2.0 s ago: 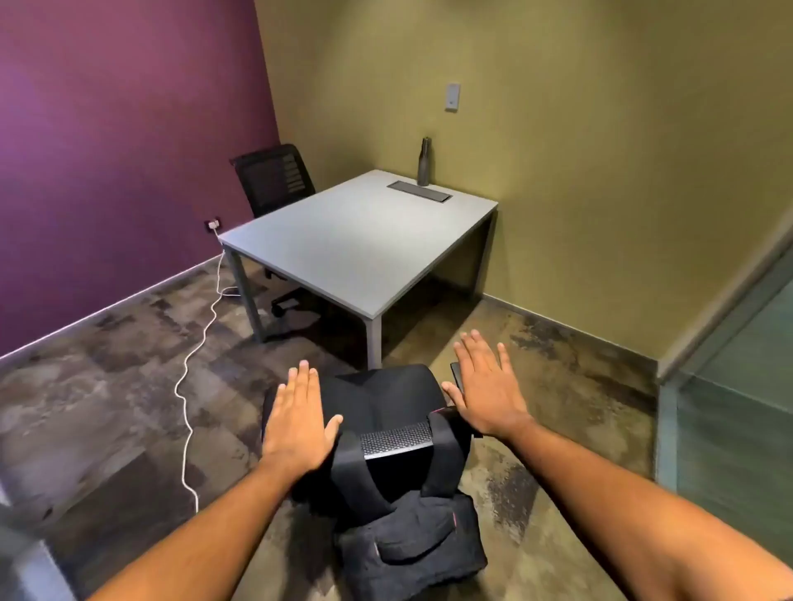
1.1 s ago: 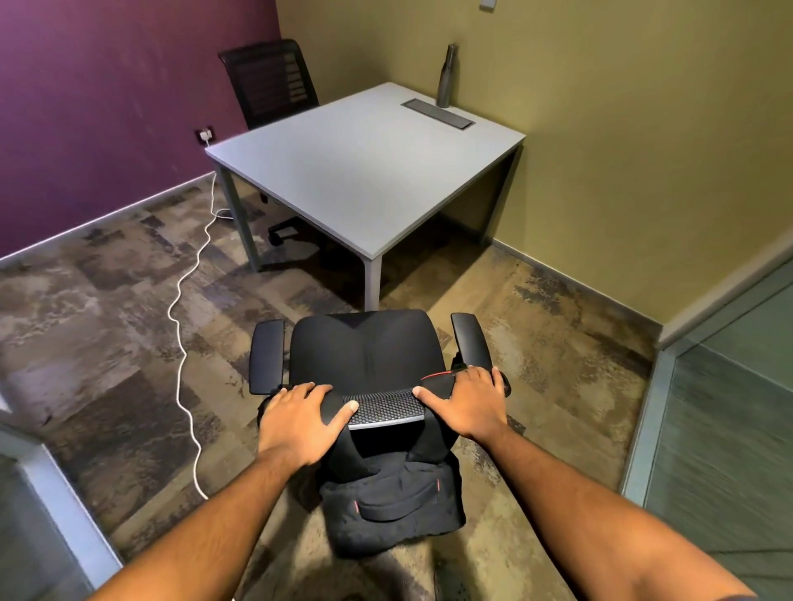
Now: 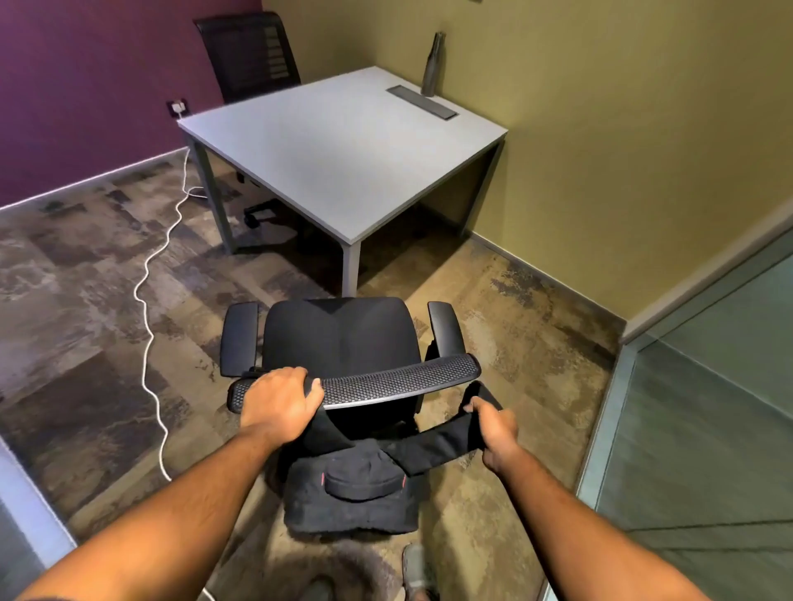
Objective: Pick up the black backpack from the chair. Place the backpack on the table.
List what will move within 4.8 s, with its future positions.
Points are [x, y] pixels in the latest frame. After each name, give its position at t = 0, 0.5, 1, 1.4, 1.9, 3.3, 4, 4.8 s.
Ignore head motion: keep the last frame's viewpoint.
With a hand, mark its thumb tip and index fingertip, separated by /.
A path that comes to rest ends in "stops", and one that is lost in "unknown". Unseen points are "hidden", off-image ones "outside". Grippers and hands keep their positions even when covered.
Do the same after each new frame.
black Lenovo backpack: [353, 488] [323, 488] [328, 484] [317, 497] [345, 527] [486, 517] [603, 442] [614, 261]
left hand: [316, 380]/[303, 389] [316, 383]/[305, 384] [316, 382]/[305, 377] [316, 376]/[318, 372] [249, 386]/[237, 379] [476, 492]/[472, 476] [573, 401]/[581, 394] [594, 231]/[594, 221]
right hand: [464, 411]/[475, 421] [397, 430]/[412, 438] [336, 471]/[355, 481] [323, 472]/[345, 479] [317, 462]/[347, 467] [491, 499]/[515, 495] [605, 418]/[597, 401] [631, 258]/[635, 233]

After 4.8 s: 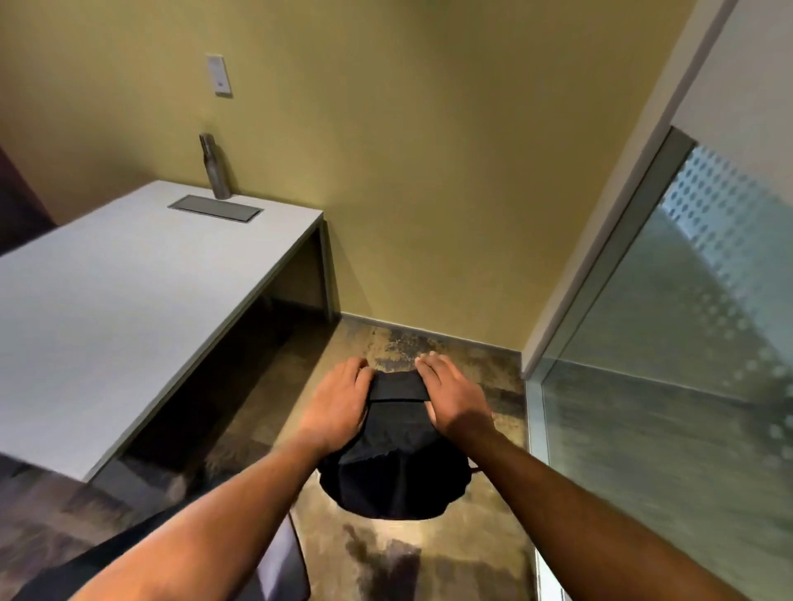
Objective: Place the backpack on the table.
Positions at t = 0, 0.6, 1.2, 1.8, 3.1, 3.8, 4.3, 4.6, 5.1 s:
black Lenovo backpack: [395, 452] [378, 323] [339, 231] [289, 175] [251, 161] [259, 164] [261, 161] [263, 169] [266, 168]
left hand: [371, 393]/[371, 373] [352, 259]/[353, 254] [310, 169]/[308, 168] [254, 98]/[257, 96] [226, 95]/[238, 92] [251, 112]/[252, 100] [222, 124]/[213, 128] [223, 165]/[226, 192] [235, 160]/[237, 189]
right hand: [434, 408]/[427, 369] [394, 256]/[388, 251] [347, 164]/[337, 159] [293, 99]/[292, 99] [258, 101]/[258, 100] [264, 114]/[263, 103] [242, 123]/[240, 106] [243, 132]/[235, 106] [256, 129]/[244, 111]

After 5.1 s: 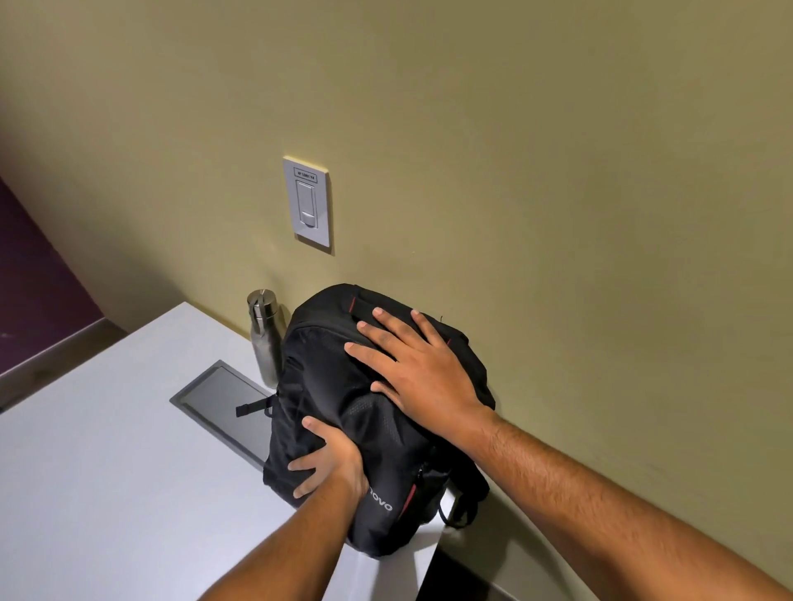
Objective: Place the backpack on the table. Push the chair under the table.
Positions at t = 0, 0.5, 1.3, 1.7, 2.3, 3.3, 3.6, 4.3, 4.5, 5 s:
left hand: [305, 417]/[296, 464] [300, 414]/[298, 461] [299, 494]/[265, 432] outside/[253, 542] outside unknown
right hand: [373, 382]/[354, 337] [382, 369]/[354, 337] [344, 485]/[349, 417] [359, 588]/[365, 490] outside unknown

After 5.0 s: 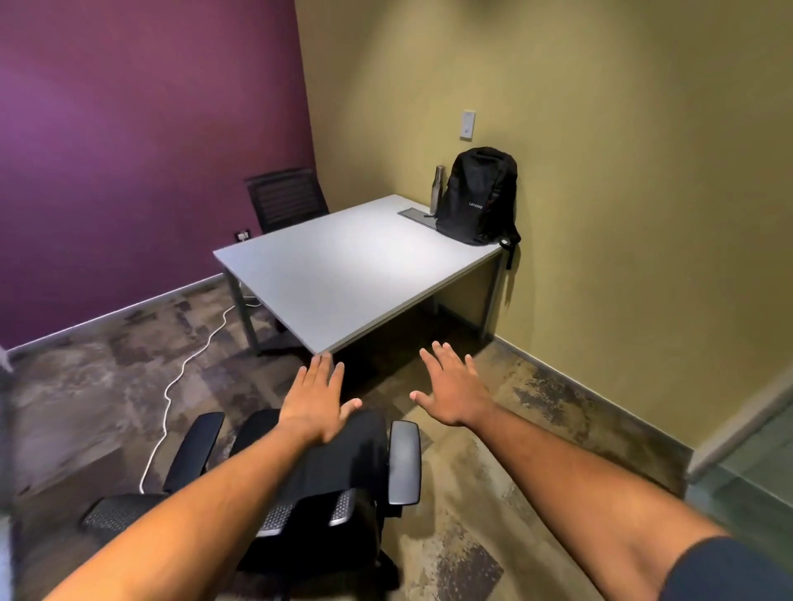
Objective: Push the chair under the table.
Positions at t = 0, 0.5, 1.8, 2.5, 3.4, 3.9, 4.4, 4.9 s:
black mesh office chair with armrests: [320, 486] [320, 486] [219, 521] outside outside [336, 583] [449, 534] [500, 464]
left hand: [357, 394]/[337, 358] [276, 462]/[258, 424] [169, 550]/[171, 544] outside outside/[213, 579] [293, 569]/[292, 557] [399, 530]/[388, 518] [465, 465]/[433, 469]
right hand: [412, 390]/[425, 346] [353, 450]/[373, 404] [241, 554]/[296, 545] outside outside outside [487, 579]/[514, 579] [548, 483]/[562, 490]

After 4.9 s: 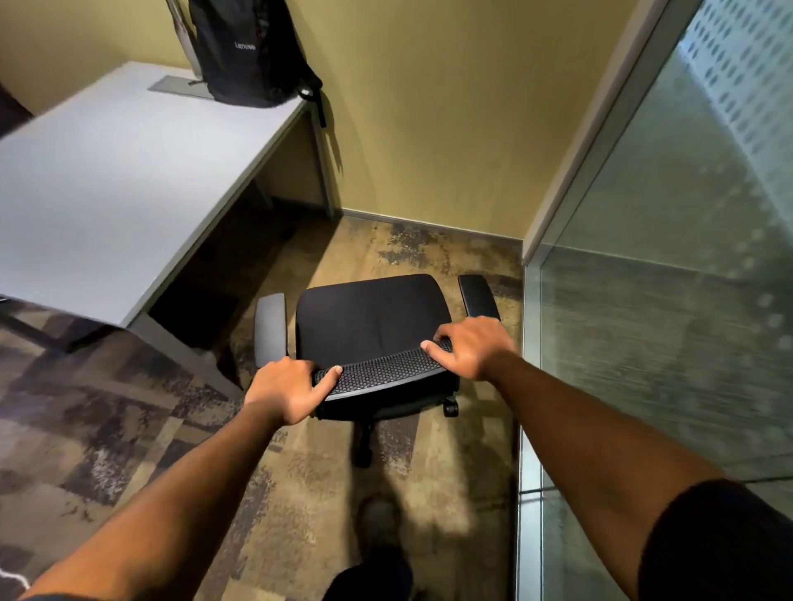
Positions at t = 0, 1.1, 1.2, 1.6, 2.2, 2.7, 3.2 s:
black mesh office chair with armrests: [374, 344] [367, 199] [364, 191] [336, 166] [293, 144] [272, 132] [253, 135]
left hand: [338, 366]/[310, 385] [355, 216]/[336, 244] [353, 209]/[337, 237] [329, 176]/[317, 209] [289, 151]/[284, 182] [261, 132]/[250, 160] [233, 136]/[226, 160]
right hand: [423, 339]/[437, 335] [402, 178]/[411, 185] [396, 171]/[405, 177] [362, 139]/[367, 147] [310, 114]/[316, 122] [277, 103]/[283, 112] [259, 106]/[264, 115]

